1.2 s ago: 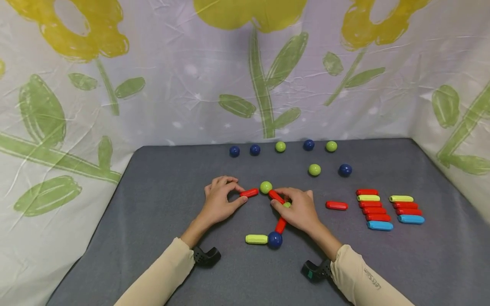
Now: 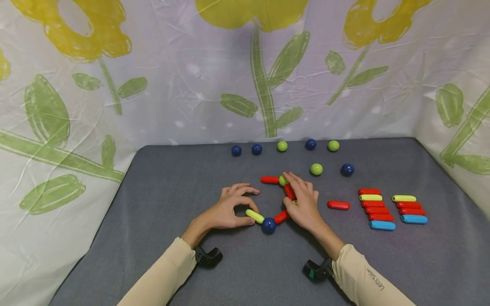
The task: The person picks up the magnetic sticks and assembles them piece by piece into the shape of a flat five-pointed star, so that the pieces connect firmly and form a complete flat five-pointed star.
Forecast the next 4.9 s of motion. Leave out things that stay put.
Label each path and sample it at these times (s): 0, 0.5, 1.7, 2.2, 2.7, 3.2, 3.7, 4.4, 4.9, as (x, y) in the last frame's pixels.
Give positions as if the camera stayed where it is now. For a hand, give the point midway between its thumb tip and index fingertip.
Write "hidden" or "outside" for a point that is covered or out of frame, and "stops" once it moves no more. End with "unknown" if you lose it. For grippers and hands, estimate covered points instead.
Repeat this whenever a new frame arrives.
magnetic stick-and-ball assembly: (280, 218) (277, 216) (243, 223) stops
red magnetic stick: (270, 180) (273, 184) (266, 200) (266, 200) (266, 200) (266, 200) (268, 202) (268, 203) (267, 197)
green magnetic ball: (316, 170) (316, 170) (316, 170) (316, 170) (316, 166) (287, 176) (262, 185) (258, 185) (251, 181)
left hand: (251, 216) (241, 197) (241, 193) (242, 194) (241, 195) (240, 196) (242, 197) (243, 196) (238, 192)
right hand: (278, 184) (280, 184) (265, 205) (291, 179) (303, 166) (279, 175) (256, 184) (255, 183) (256, 192)

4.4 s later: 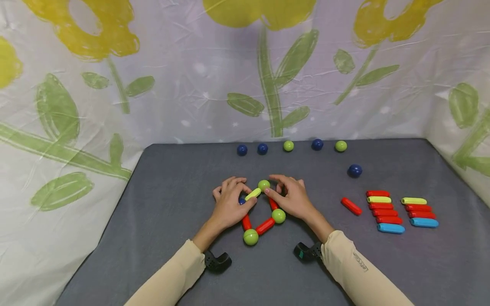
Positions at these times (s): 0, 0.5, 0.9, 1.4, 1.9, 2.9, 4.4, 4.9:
red magnetic stick: (273, 203) (272, 197) (276, 198) (277, 199) (276, 201) (277, 200) (280, 208) (281, 210)
green magnetic ball: (263, 185) (257, 181) (254, 180) (253, 180) (254, 181) (253, 181) (261, 185) (262, 186)
red magnetic stick: (351, 206) (351, 206) (351, 206) (351, 206) (351, 206) (351, 204) (294, 193) (278, 191)
left hand: (248, 195) (243, 192) (241, 189) (242, 186) (242, 188) (242, 188) (248, 192) (250, 193)
right hand: (261, 183) (262, 192) (264, 194) (265, 195) (273, 196) (325, 196) (282, 194) (267, 191)

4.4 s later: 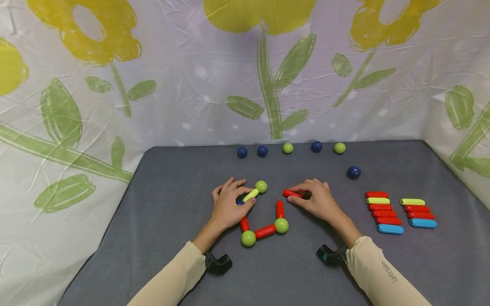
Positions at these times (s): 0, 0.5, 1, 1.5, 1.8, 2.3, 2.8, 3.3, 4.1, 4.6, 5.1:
magnetic stick-and-ball assembly: (245, 225) (245, 225) (243, 220) (242, 219) (242, 218) (241, 215) (241, 212) (237, 209) (235, 206) (226, 183) (226, 182)
red magnetic stick: (280, 209) (281, 211) (277, 203) (274, 201) (276, 202) (272, 197) (276, 203) (275, 204) (275, 204) (260, 203) (261, 201)
green magnetic ball: (261, 186) (263, 188) (256, 183) (254, 182) (256, 181) (252, 178) (260, 180) (255, 176) (255, 176) (258, 169) (258, 169)
red magnetic stick: (293, 194) (278, 192) (270, 187) (269, 185) (270, 185) (267, 182) (273, 186) (268, 182) (268, 182) stops
dark blue magnetic ball: (354, 173) (354, 173) (354, 173) (353, 172) (336, 175) (297, 188) (286, 198) (286, 192) (281, 188) (279, 192) (276, 196)
left hand: (248, 194) (250, 194) (243, 191) (241, 190) (240, 190) (241, 187) (242, 187) (242, 186) (268, 215) (251, 203) (255, 203)
right hand: (282, 195) (267, 193) (277, 181) (340, 164) (324, 171) (282, 187) (269, 197) (274, 191) (273, 187) (272, 192) (269, 197)

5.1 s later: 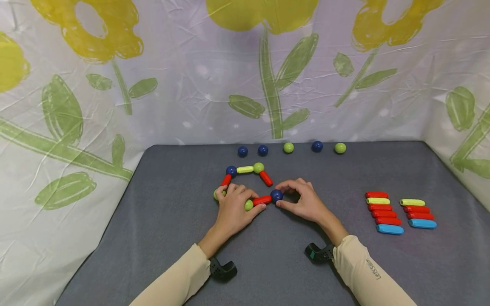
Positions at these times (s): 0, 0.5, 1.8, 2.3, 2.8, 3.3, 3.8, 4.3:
magnetic stick-and-ball assembly: (227, 181) (231, 181) (240, 177) (239, 177) (243, 172) (252, 168) (267, 175) (272, 181)
red magnetic stick: (262, 201) (264, 208) (261, 203) (262, 203) (260, 200) (255, 199) (250, 204) (252, 208)
green magnetic ball: (259, 168) (264, 168) (277, 177) (277, 176) (279, 176) (284, 184) (284, 206) (285, 219)
red magnetic stick: (266, 178) (271, 179) (280, 189) (276, 189) (277, 187) (276, 195) (267, 212) (268, 220)
dark blue magnetic ball: (276, 196) (280, 208) (277, 204) (277, 203) (275, 202) (267, 207) (253, 217) (251, 221)
left hand: (256, 202) (260, 209) (257, 203) (257, 203) (253, 196) (238, 184) (244, 185) (249, 188)
right hand: (269, 196) (274, 190) (272, 191) (270, 189) (269, 194) (277, 185) (269, 190) (273, 201)

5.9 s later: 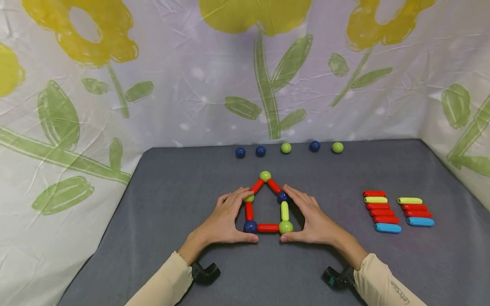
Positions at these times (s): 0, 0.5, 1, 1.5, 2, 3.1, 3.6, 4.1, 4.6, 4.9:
magnetic stick-and-ball assembly: (274, 186) (273, 186) (270, 182) (270, 182) (267, 179) stops
red magnetic stick: (250, 211) (250, 211) (247, 208) (246, 207) (244, 203) stops
green magnetic ball: (286, 227) (286, 227) (284, 221) (280, 221) (280, 217) stops
red magnetic stick: (268, 228) (268, 228) (266, 223) (264, 222) (263, 218) stops
dark blue magnetic ball: (250, 227) (250, 227) (249, 223) (246, 221) stops
light blue magnetic stick: (388, 228) (388, 228) (388, 228) (388, 228) (388, 228) (388, 228) (386, 227) (382, 224) (349, 207) (338, 199)
red magnetic stick: (386, 220) (386, 220) (386, 220) (386, 220) (386, 220) (386, 220) (386, 219) (382, 217) (349, 201) (338, 193)
bunch of red and yellow magnetic sticks: (377, 203) (377, 203) (377, 203) (377, 203) (377, 203) (377, 203) (378, 204) (376, 202) (345, 187) (336, 180)
right hand: (275, 210) (275, 211) (277, 208) (276, 207) (275, 208) (309, 205) (363, 208) (362, 208) (332, 193) (323, 187)

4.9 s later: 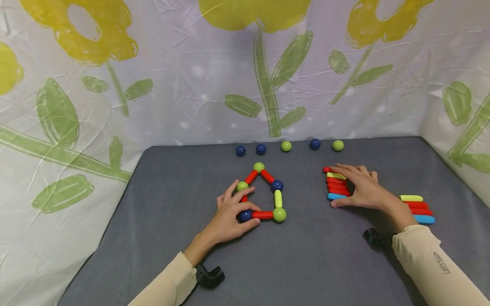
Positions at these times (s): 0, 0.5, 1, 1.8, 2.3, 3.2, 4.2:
green magnetic ball: (279, 215) (277, 214) (273, 212) stops
red magnetic stick: (263, 215) (260, 214) (257, 212) (256, 212) stops
light blue magnetic stick: (338, 197) (338, 198) (302, 204) (288, 210) (287, 207) stops
red magnetic stick: (338, 191) (339, 193) (339, 193) (339, 193) (339, 193) (337, 191) (303, 194)
right hand: (323, 185) (324, 199) (291, 205) (277, 211) (277, 207) (321, 185) (299, 193)

